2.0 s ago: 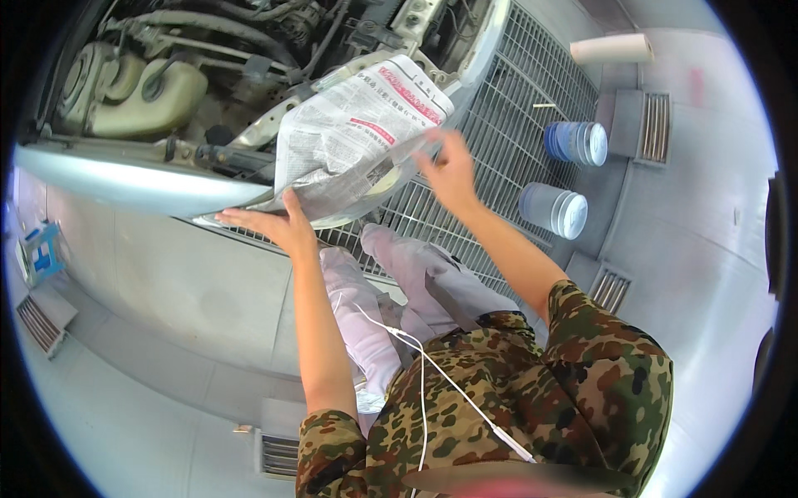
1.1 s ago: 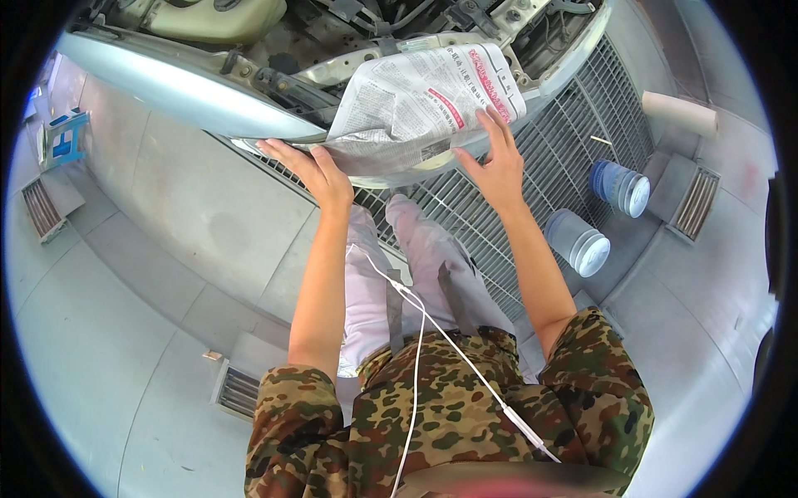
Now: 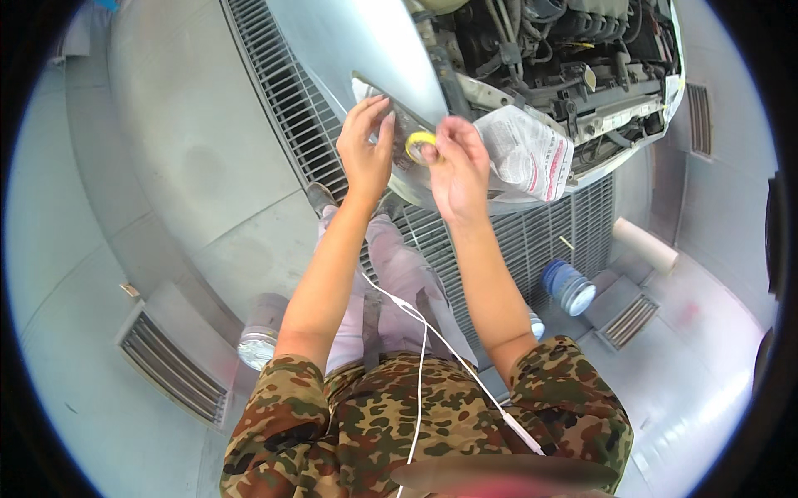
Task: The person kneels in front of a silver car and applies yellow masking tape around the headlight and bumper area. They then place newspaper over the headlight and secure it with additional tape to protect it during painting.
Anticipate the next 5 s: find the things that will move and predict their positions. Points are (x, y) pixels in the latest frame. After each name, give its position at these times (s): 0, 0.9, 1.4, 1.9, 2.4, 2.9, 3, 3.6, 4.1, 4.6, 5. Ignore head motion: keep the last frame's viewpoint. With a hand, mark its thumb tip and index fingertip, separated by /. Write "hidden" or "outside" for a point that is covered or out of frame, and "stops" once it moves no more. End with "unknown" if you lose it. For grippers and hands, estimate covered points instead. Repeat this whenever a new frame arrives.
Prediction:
newspaper sheet with red print: (505, 149) (521, 157) stops
yellow masking tape roll: (421, 147) (407, 123) (407, 123) (402, 119) (433, 127) (444, 125) stops
left hand: (387, 115)/(385, 101) (395, 108)/(412, 111) (395, 105)/(405, 110) (389, 97)/(400, 109) (402, 100)/(405, 106) (401, 91)/(396, 94) (401, 91)/(396, 92) (403, 91)/(398, 90) (403, 92)/(398, 89) (403, 89)/(391, 86) (396, 84)/(392, 85)
right hand: (441, 142)/(445, 122) (412, 138)/(409, 136) (396, 144)/(399, 146) (401, 132)/(401, 132) (421, 126)/(420, 117) (434, 135)/(425, 115) (436, 135)/(426, 114) (439, 131)/(424, 110) stops

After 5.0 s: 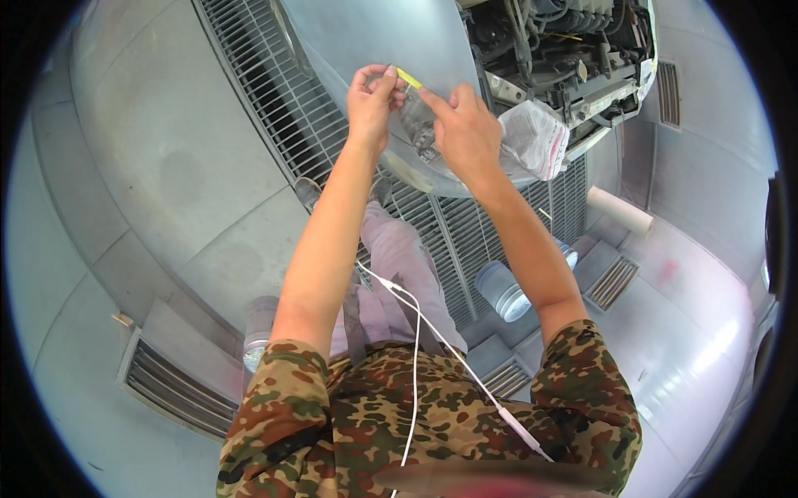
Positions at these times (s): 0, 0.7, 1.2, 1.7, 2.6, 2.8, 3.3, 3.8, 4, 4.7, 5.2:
yellow masking tape roll: (443, 108) (448, 109) (465, 125) stops
left hand: (393, 68)/(387, 70) (393, 106)/(413, 84) (392, 116)/(423, 94) (393, 123)/(428, 99) (417, 147)/(441, 106) (418, 143)/(441, 105) (421, 137)/(448, 107) (411, 124)/(448, 107) (400, 109)/(437, 97) (409, 104)/(441, 98) (392, 105)/(433, 98)
right hand: (443, 122)/(422, 94) (438, 124)/(423, 96) (451, 131)/(442, 113) (453, 132)/(447, 116) (458, 125)/(459, 120) (461, 116)/(465, 119) (457, 108)/(464, 113) (456, 107)/(462, 112) (456, 107)/(462, 113) (460, 111)/(465, 114) (461, 115)/(463, 117)

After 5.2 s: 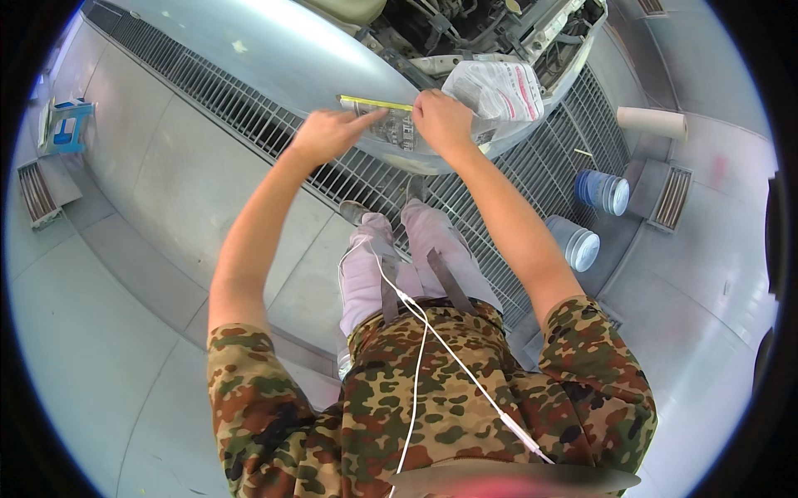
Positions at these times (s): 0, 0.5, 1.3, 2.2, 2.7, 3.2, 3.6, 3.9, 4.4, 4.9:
newspaper sheet with red print: (486, 100) (486, 100) (486, 100) (463, 109) (419, 111) (411, 121) (416, 113) (415, 111) (426, 97) (439, 95)
yellow masking tape roll: (428, 111) (425, 113) hidden (464, 171) hidden hidden hidden hidden hidden hidden
left hand: (353, 131)/(381, 109) (374, 132)/(404, 110) (367, 127)/(395, 107) (484, 85)/(491, 75) (468, 92)/(451, 85) (454, 103)/(440, 98) (459, 99)/(442, 94) (455, 89)/(438, 84) (469, 71)/(460, 63) (474, 42)/(482, 34)
right hand: (418, 109)/(422, 109) (414, 111)/(418, 110) (453, 216)/(453, 214) (472, 160)/(474, 143) (464, 140)/(474, 114) (464, 137)/(469, 113) (467, 134)/(475, 111) (465, 138)/(474, 115) (465, 131)/(478, 112) (432, 123)/(447, 102)

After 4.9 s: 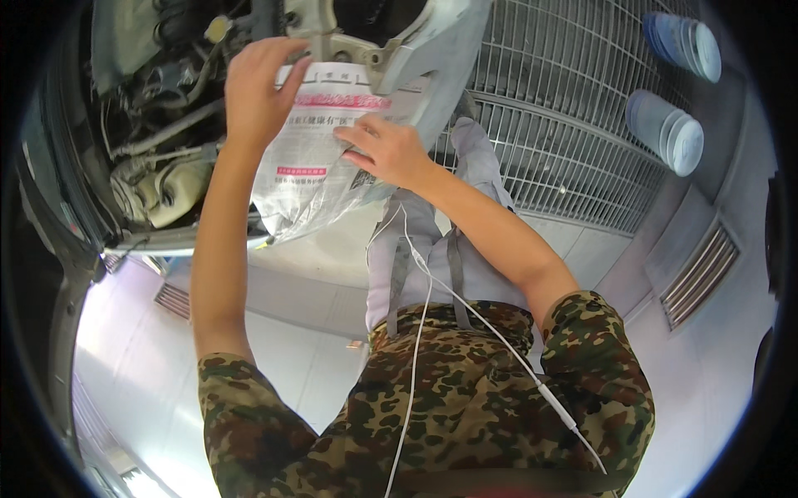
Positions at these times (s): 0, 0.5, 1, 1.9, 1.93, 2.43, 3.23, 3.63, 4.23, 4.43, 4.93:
newspaper sheet with red print: (322, 147) (340, 125) (357, 111) (376, 102) (377, 102) (386, 95) (389, 95) (399, 93) (400, 92) (399, 94) (391, 98)
yellow masking tape roll: hidden hidden (349, 184) (362, 177) (361, 177) (375, 158) (399, 124) (417, 96) (357, 448) (377, 453) (435, 390)
left hand: (298, 69)/(294, 55) (261, 198)/(258, 197) (283, 174)/(282, 176) (318, 205)/(301, 201) (318, 205)/(301, 200) (324, 184)/(311, 189) (390, 183)/(376, 151) (387, 168)/(380, 139) (388, 171)/(383, 143) (387, 172)/(382, 143) (375, 182)/(379, 151)
right hand: (350, 158)/(341, 138) (344, 187)/(340, 178) (332, 187)/(338, 183) (342, 182)/(335, 169) (342, 182)/(335, 169) (338, 164)/(338, 153) (359, 115)/(368, 111) (376, 100)/(395, 90) (368, 490)/(357, 487) (387, 493)/(384, 492) (491, 439)/(472, 416)

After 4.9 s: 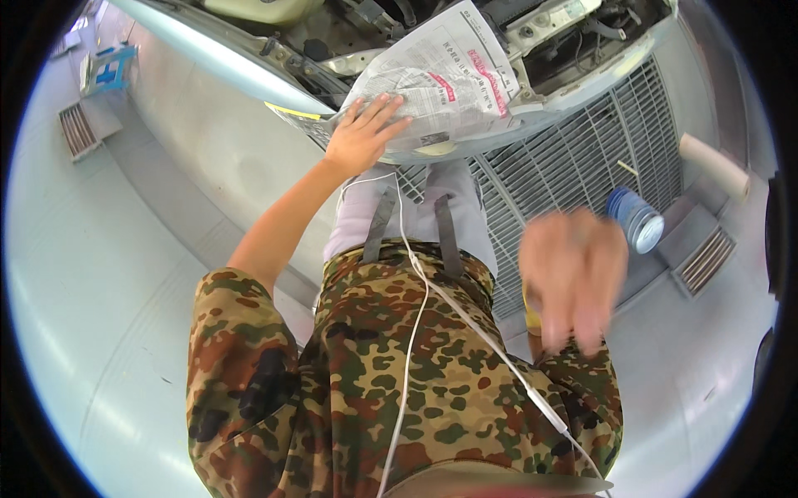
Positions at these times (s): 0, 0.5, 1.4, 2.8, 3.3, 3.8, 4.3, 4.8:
newspaper sheet with red print: (430, 91) (423, 87) (411, 90) (413, 91) (410, 92) (407, 93) stops
yellow masking tape roll: (532, 314) (453, 188) (387, 104) stops
left hand: (378, 140)/(408, 120) (401, 150)/(418, 130) (352, 129)/(331, 113) (356, 136)/(343, 115) (347, 136)/(342, 116) (344, 124)/(339, 115) (344, 119)/(339, 113) (346, 127)/(337, 116)
right hand: (598, 339)/(578, 328) (348, 118)/(345, 106) (364, 112)/(362, 104) (356, 116)/(361, 110) (355, 115)/(363, 110) (360, 116)/(362, 109) stops

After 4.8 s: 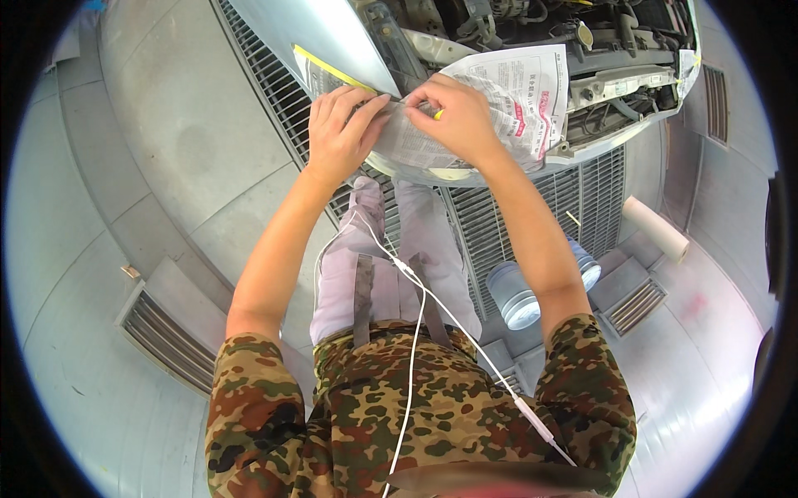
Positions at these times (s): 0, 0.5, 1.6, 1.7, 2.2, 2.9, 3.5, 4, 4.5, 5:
newspaper sheet with red print: (474, 110) (475, 109) (472, 113) (469, 112) (468, 115) (469, 119) (464, 121) (461, 121) (483, 109) (482, 104)
left hand: (381, 117)/(385, 100) (379, 115)/(386, 104) (366, 126)/(380, 106) (365, 125)/(380, 105) (372, 141)/(392, 108) (378, 147)/(394, 106) (365, 150)/(384, 107) (367, 152)/(385, 107) (385, 145)/(414, 97) (387, 136)/(392, 105)
right hand: (412, 113)/(416, 109) (412, 113)/(410, 107) (399, 110)/(410, 109) (397, 108)/(409, 108) (402, 106)/(413, 101) (411, 103)/(427, 97) (421, 113)/(414, 100) (413, 123)/(394, 111) (422, 81)/(406, 82) (409, 101)/(392, 86)

